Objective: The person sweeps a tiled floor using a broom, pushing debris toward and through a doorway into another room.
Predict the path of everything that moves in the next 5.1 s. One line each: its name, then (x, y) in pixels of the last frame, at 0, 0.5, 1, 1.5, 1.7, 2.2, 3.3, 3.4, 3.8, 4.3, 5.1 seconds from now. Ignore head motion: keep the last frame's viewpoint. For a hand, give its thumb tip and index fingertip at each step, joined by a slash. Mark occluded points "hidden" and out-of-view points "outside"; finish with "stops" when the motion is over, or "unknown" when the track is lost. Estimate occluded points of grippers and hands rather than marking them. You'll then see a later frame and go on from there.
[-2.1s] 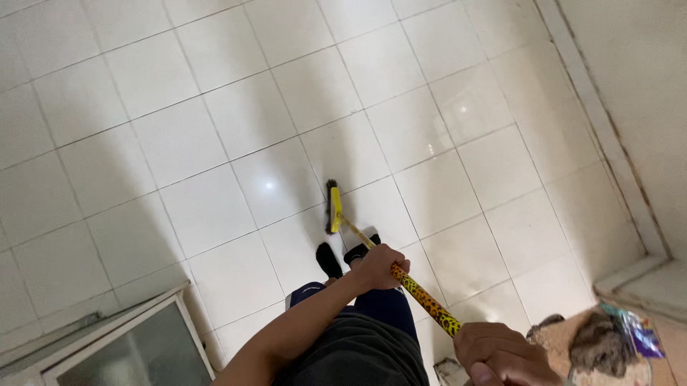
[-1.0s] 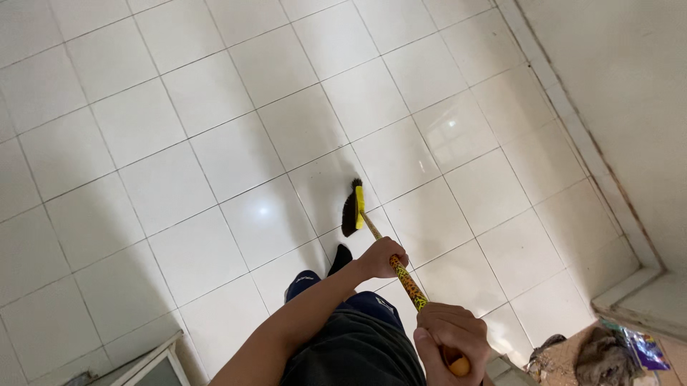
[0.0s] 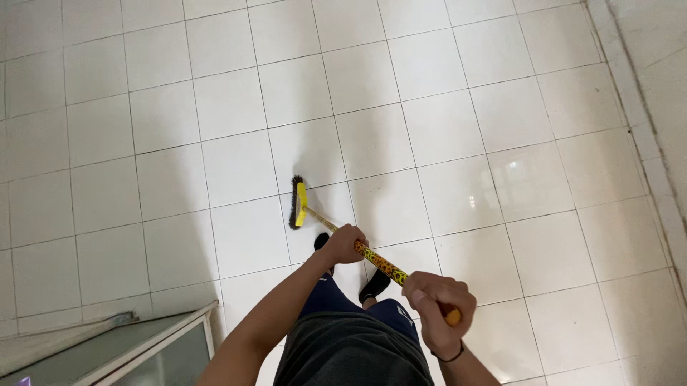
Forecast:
yellow broom with leopard-print handle: (331, 226) (378, 210) (423, 239) (346, 203) (313, 177) (361, 144) (398, 135) (381, 124) (381, 110) (436, 130) (361, 54)
left hand: (365, 252)/(361, 250) (401, 251)/(391, 249) (430, 285)/(412, 279) (366, 261)/(371, 255) (344, 234)/(346, 224) (383, 195)/(370, 194) (401, 200)/(403, 197) (388, 184)/(392, 180) (389, 168)/(389, 165) (431, 195)/(417, 188) (367, 132)/(368, 131)
right hand: (419, 291)/(433, 315) (412, 285)/(422, 307) (396, 331)/(408, 355) (383, 309)/(401, 332) (354, 253)/(368, 269) (374, 189)/(382, 201) (466, 204)/(488, 221) (454, 172)/(471, 190) (423, 142)/(431, 155) (437, 149)/(443, 166) (405, 70)/(414, 71)

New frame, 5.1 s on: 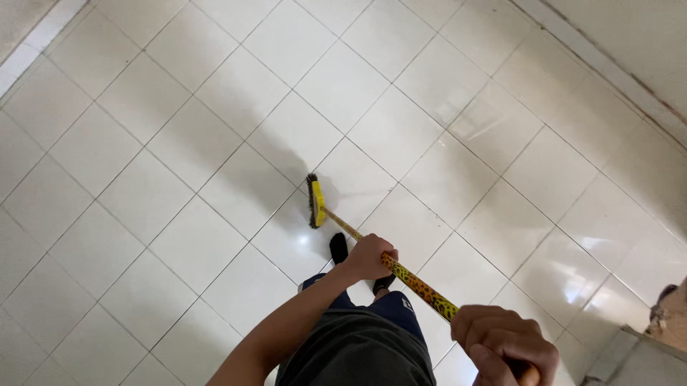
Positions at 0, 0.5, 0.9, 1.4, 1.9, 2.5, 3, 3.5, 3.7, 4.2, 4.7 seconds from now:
yellow broom with leopard-print handle: (355, 235) (361, 215) (434, 234) (415, 235) (492, 248) (514, 260) (483, 238) (327, 196) (318, 181) (378, 169) (326, 162)
left hand: (390, 265)/(390, 263) (389, 248)/(379, 249) (446, 275)/(427, 274) (419, 284)/(420, 281) (485, 286)/(465, 284) (503, 303)/(485, 302) (483, 288)/(479, 286) (357, 226)/(356, 220) (346, 219)/(345, 215) (389, 223)/(385, 221) (360, 219)/(365, 213)
right hand: (484, 339)/(501, 346) (411, 312)/(426, 329) (445, 352)/(461, 365) (513, 382)/outside (540, 359)/(564, 380) outside outside (429, 251)/(442, 262) (383, 236)/(398, 247) (393, 240)/(407, 254) (385, 248)/(411, 260)

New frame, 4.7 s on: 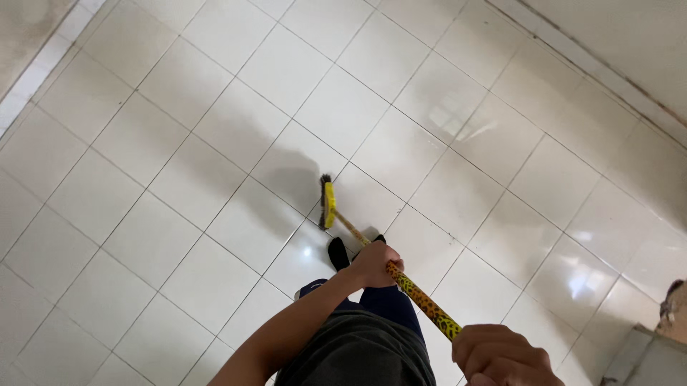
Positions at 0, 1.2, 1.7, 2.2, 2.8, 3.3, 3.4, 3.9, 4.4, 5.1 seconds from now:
yellow broom with leopard-print handle: (362, 239) (459, 173) (403, 150) (323, 105) (395, 103) (354, 86) (333, 75) (311, 29) (414, 36) outside
left hand: (394, 279)/(398, 272) (460, 223)/(446, 220) (417, 201)/(417, 202) (351, 158)/(348, 157) (403, 170)/(391, 164) (376, 155)/(370, 159) (357, 146)/(354, 147) (336, 100)/(333, 99) (412, 117)/(404, 114) (403, 77)/(401, 79)
right hand: (461, 378)/outside (518, 253)/(539, 268) (519, 230)/(550, 247) (390, 132)/(403, 145) (390, 123)/(399, 135) (382, 131)/(402, 151) (379, 107)/(393, 120) (350, 26)/(357, 40) (429, 27)/(437, 36) outside/(481, 0)

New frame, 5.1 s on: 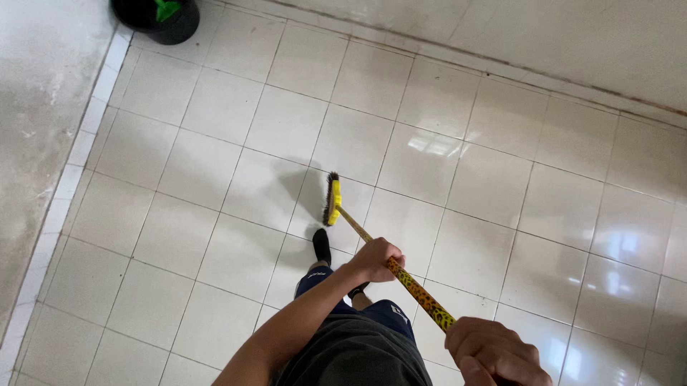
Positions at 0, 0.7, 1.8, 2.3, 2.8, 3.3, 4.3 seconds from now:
yellow broom with leopard-print handle: (365, 236) (342, 175) (319, 142) (351, 116) (442, 146) (442, 121) (386, 33)
left hand: (397, 269)/(396, 272) (366, 222)/(358, 221) (342, 201)/(340, 199) (366, 172)/(360, 171) (434, 204)/(422, 201) (447, 184)/(428, 180) (389, 109)/(377, 106)
right hand: (458, 347)/(479, 372) (362, 239)/(365, 260) (356, 208)/(374, 228) (379, 150)/(388, 165) (444, 190)/(452, 197) (458, 185)/(491, 204) (391, 19)/(393, 25)

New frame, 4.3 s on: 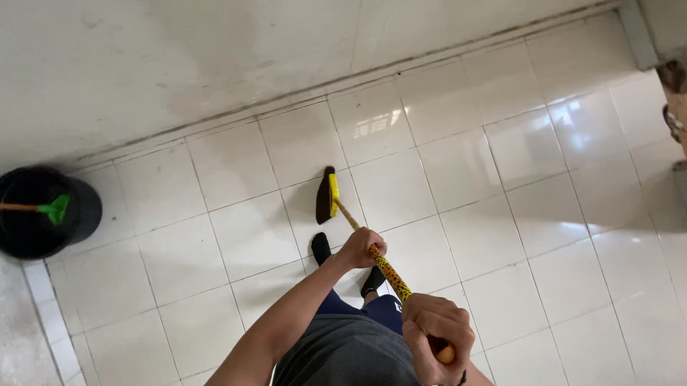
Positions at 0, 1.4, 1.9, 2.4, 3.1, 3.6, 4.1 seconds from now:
yellow broom with leopard-print handle: (355, 225) (297, 166) (398, 135) (444, 133) (314, 74) (364, 30) (443, 59)
left hand: (383, 250)/(371, 254) (336, 189)/(321, 200) (418, 180)/(399, 187) (456, 181)/(436, 187) (345, 120)/(330, 129) (382, 96)/(365, 101) (435, 130)/(418, 131)
right hand: (412, 328)/(424, 343) (370, 218)/(381, 233) (460, 194)/(469, 206) (495, 203)/(512, 215) (383, 90)/(394, 102) (390, 42)/(398, 54) (421, 43)/(424, 48)

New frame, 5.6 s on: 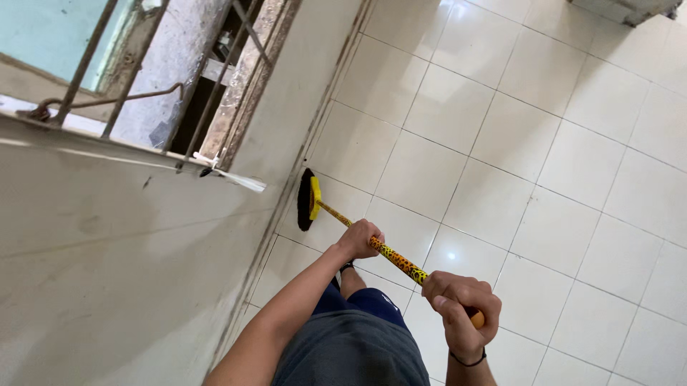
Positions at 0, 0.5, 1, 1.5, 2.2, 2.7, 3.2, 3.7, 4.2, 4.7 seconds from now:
yellow broom with leopard-print handle: (348, 223) (385, 220) (339, 180) (337, 148) (350, 107) (348, 99) (401, 146) (384, 168) (416, 216) (389, 337)
left hand: (381, 237)/(374, 245) (413, 250)/(404, 253) (369, 209)/(355, 213) (363, 193)/(356, 193) (368, 159)/(358, 154) (358, 161)/(353, 154) (391, 204)/(390, 196) (374, 226)/(370, 220) (412, 262)/(397, 257) (351, 381)/(353, 372)
right hand: (443, 306)/(453, 318) (487, 351)/(508, 368) (403, 266)/(416, 280) (419, 220)/(426, 236) (398, 151)/(406, 169) (406, 153)/(413, 166) (406, 222)/(423, 239) (421, 274)/(427, 300) (373, 334)/(391, 358) outside

